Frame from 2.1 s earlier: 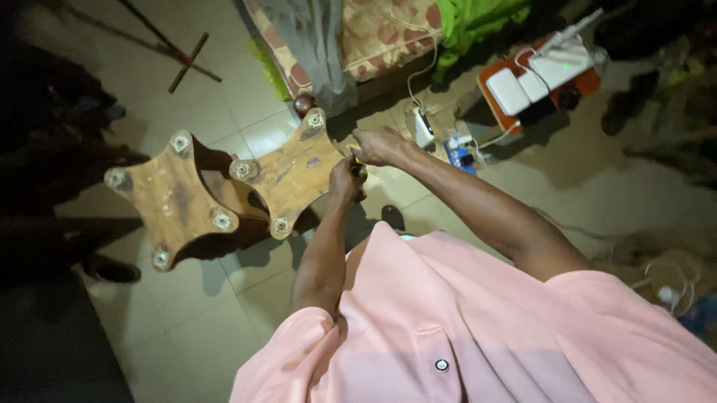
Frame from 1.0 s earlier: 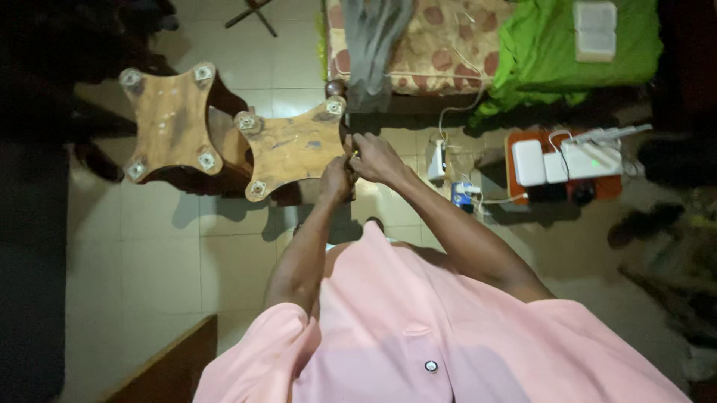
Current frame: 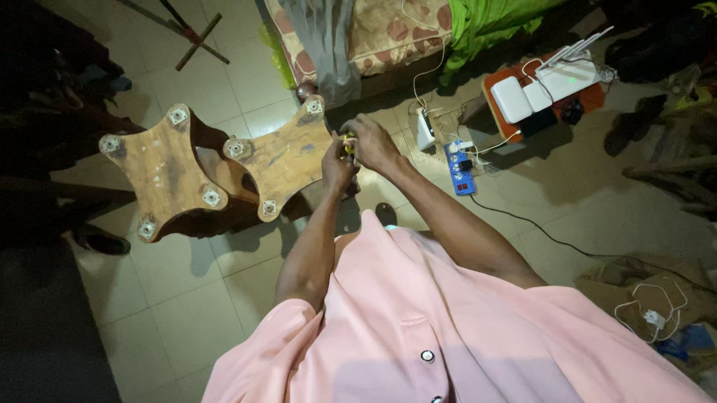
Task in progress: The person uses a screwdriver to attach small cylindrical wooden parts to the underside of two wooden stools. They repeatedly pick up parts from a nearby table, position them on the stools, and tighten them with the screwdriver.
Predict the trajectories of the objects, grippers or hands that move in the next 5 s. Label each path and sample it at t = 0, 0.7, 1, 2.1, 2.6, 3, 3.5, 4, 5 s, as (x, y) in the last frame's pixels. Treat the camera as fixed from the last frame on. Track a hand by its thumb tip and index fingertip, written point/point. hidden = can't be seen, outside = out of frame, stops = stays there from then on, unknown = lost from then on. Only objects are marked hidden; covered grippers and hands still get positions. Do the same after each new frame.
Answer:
right hand: (353, 141)/(347, 130) (358, 158)/(347, 142) (351, 155)/(352, 135) (347, 141)/(351, 126) (348, 142)/(346, 135) (358, 141)/(350, 133) (350, 134)/(349, 118) (354, 140)/(348, 133) (360, 148)/(349, 139)

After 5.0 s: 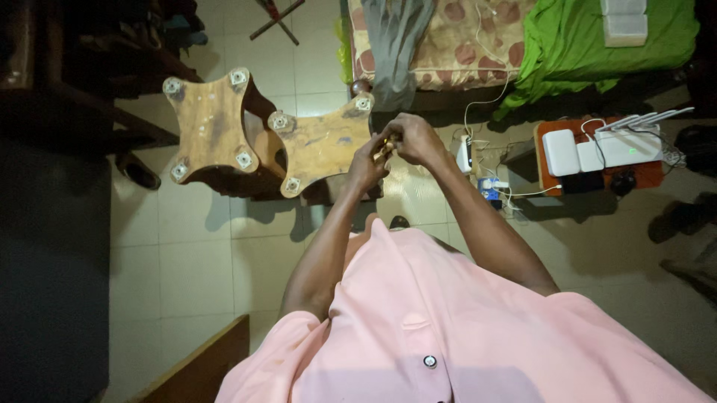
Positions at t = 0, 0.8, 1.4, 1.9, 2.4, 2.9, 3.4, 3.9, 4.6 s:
yellow and black screwdriver: (389, 143) (386, 132) (387, 133) (385, 135) (388, 142) (393, 139) (385, 159) (391, 143) (394, 145)
left hand: (388, 158)/(385, 133) (382, 152)/(381, 130) (380, 151)/(381, 132) (385, 160)/(377, 131) (382, 163)/(384, 136) (385, 163)/(385, 140) (390, 168)/(391, 151) (390, 165)/(388, 143) (395, 160)/(390, 145)
right hand: (397, 144)/(388, 134) (388, 134)/(390, 123) (393, 141)/(381, 125) (387, 138)/(385, 131) (405, 148)/(385, 134) (386, 149)/(387, 132) (400, 163)/(380, 151) (385, 154)/(388, 137) (389, 154)/(389, 132)

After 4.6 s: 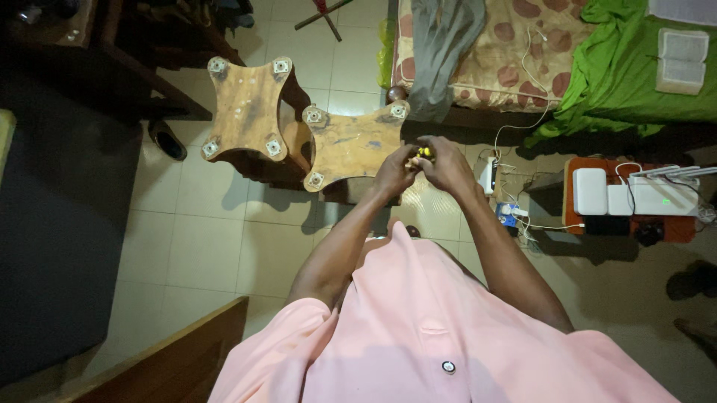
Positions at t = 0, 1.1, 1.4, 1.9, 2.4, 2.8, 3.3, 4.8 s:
yellow and black screwdriver: (425, 151) (431, 153) (427, 160) (406, 180) (382, 168) (384, 157) (380, 155) (362, 171)
gold cone-shaped stool foot: hidden hidden hidden (425, 170) (425, 170) (425, 170) (425, 170) (403, 181)
left hand: (422, 166)/(419, 150) (410, 166)/(415, 162) (405, 169)/(411, 159) (391, 160)/(400, 159) (375, 171)/(378, 163) (366, 182)/(370, 171) (373, 182)/(376, 174) (384, 193)/(379, 187)
right hand: (418, 160)/(421, 138) (421, 158)/(427, 147) (422, 159)/(429, 147) (401, 197)/(400, 186) (375, 179)/(381, 183) (380, 172)/(388, 170) (378, 163)/(394, 158) (397, 194)/(399, 168)

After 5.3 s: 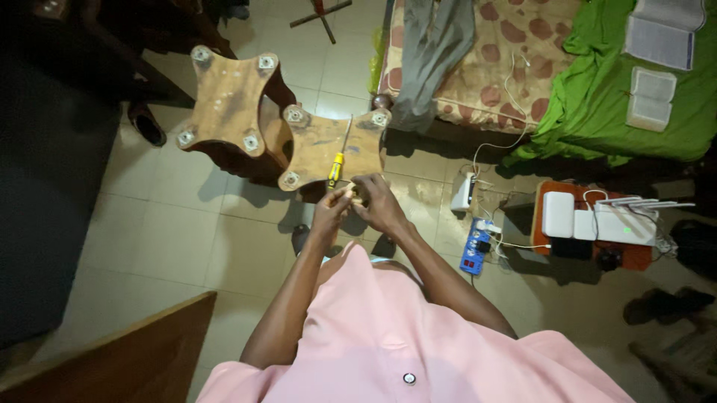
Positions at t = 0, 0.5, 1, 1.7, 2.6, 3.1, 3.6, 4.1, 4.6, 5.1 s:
gold cone-shaped stool foot: (354, 191) (331, 179) (344, 182) (344, 183) (348, 191) (282, 211) (196, 229) (134, 226) (95, 189) (57, 126)
silver cylindrical foot piece: hidden hidden (342, 170) (337, 173) (334, 186) (277, 214) (199, 234) (151, 203) (108, 176) (69, 151)
left hand: (348, 196)/(350, 190) (328, 180)/(331, 177) (338, 192)/(336, 174) (343, 188)/(331, 160) (343, 197)/(334, 181) (263, 214)/(270, 208) (187, 232)/(192, 221) (138, 225)/(151, 218) (100, 194)/(112, 191) (57, 147)/(68, 146)
right hand: (355, 205)/(355, 179) (346, 182)/(349, 171) (363, 171)/(349, 170) (361, 170)/(349, 173) (361, 184)/(361, 196) (300, 203)/(297, 212) (215, 220)/(212, 215) (131, 224)/(149, 208) (82, 192)/(103, 181) (65, 125)/(79, 122)

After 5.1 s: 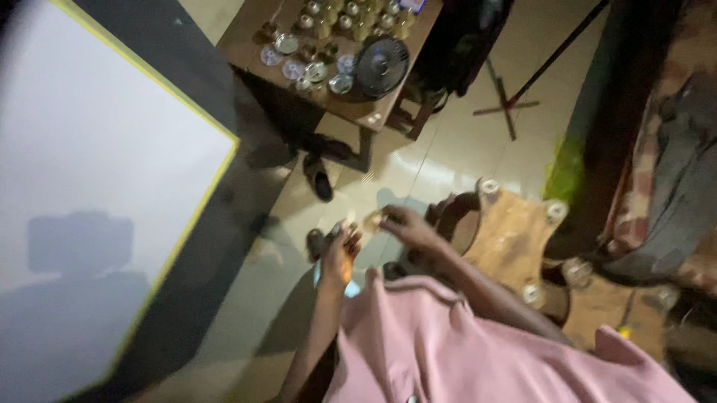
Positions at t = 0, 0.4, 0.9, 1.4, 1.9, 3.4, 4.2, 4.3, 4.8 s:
gold cone-shaped stool foot: (375, 221) (301, 17) outside outside outside outside stops
silver cylindrical foot piece: (350, 228) (264, 44) outside outside outside outside stops
left hand: (346, 225)/(347, 220) (326, 137)/(324, 135) (320, 50)/(317, 40) (341, 28)/(338, 6) (345, 31)/(347, 13) (350, 6)/outside outside outside outside
right hand: (381, 221)/(382, 213) (389, 135)/(384, 146) (421, 45)/(412, 52) (416, 5)/(412, 12) (388, 19)/(390, 13) (388, 19)/(393, 19) outside outside outside

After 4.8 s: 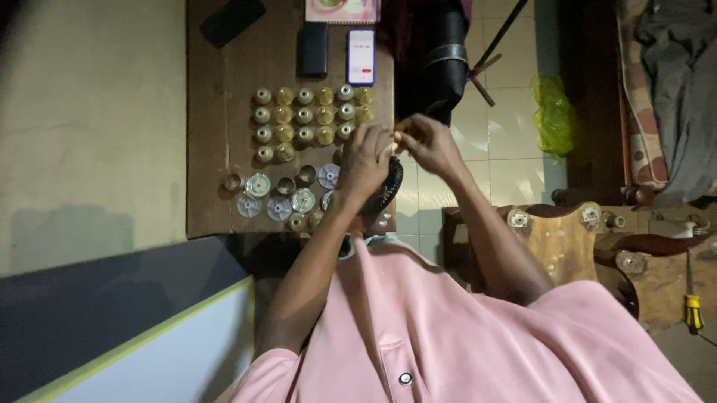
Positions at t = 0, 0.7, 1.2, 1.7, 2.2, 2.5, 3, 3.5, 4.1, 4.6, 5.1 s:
left hand: (388, 148)/(386, 132) (353, 149)/(343, 137) (353, 149)/(344, 138) (354, 148)/(345, 138) (347, 149)/(340, 140) (366, 159)/(366, 152) (464, 206)/(468, 202) (561, 278)/(562, 271) (593, 299)/(587, 293) (655, 292)/(648, 288) (699, 271)/(691, 268)
right hand: (397, 135)/(398, 132) (389, 128)/(385, 126) (386, 129)/(383, 128) (385, 129)/(383, 127) (389, 123)/(388, 117) (410, 138)/(411, 140) (478, 209)/(476, 216) (562, 279)/(557, 280) (617, 329)/(606, 327) (669, 314)/(657, 310) (707, 280)/(708, 277)

